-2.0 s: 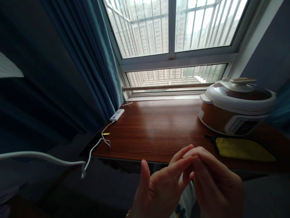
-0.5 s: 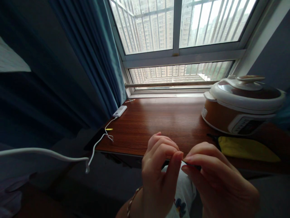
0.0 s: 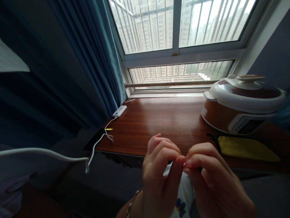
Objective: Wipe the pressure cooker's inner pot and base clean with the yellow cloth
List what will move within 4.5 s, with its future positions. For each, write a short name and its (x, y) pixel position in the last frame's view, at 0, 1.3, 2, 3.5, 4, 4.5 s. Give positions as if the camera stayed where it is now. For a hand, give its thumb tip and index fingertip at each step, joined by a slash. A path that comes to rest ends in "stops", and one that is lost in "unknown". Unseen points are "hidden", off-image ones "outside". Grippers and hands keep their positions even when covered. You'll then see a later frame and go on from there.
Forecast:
left hand: (180, 160)/(185, 169) (163, 168)/(182, 146) (180, 184)/(188, 160) (180, 187)/(190, 159) (183, 174)/(190, 151) (184, 182)/(193, 157)
right hand: (187, 165)/(186, 168) (239, 188)/(188, 155) (246, 204)/(186, 155) unknown

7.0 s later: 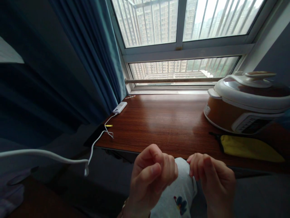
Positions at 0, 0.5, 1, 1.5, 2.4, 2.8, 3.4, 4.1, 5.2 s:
left hand: (159, 164)/(160, 174) (165, 168)/(165, 163) (169, 131)/(166, 137) (170, 121)/(173, 123) (186, 146)/(178, 162) (184, 150)/(176, 166) (179, 142)/(177, 164) (186, 147)/(180, 168) (171, 131)/(167, 152)
right hand: (205, 159)/(199, 181) (208, 156)/(203, 177) (192, 127)/(190, 137) (176, 120)/(176, 126) (176, 122)/(177, 128) (177, 122)/(177, 125) (180, 136)/(181, 137) (187, 156)/(187, 158) (192, 121)/(190, 118)

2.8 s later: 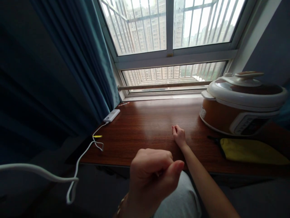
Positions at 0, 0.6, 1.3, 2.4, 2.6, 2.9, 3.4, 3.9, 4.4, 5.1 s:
left hand: (179, 163)/(169, 189) (172, 151)/(171, 184) (181, 158)/(175, 191) (161, 139)/(156, 168) (164, 132)/(161, 152) (171, 129)/(166, 122) (174, 125)/(174, 121) (175, 127)/(176, 123) (177, 129)/(178, 126) (177, 128)/(178, 126)
right hand: (173, 127)/(173, 131) (175, 144)/(176, 144) (183, 171)/(183, 176) (188, 125)/(186, 122) (179, 123)/(177, 119) (174, 126)/(177, 117) (168, 128)/(167, 120) (169, 128)/(166, 120) (168, 128)/(165, 125) (168, 128)/(165, 126)

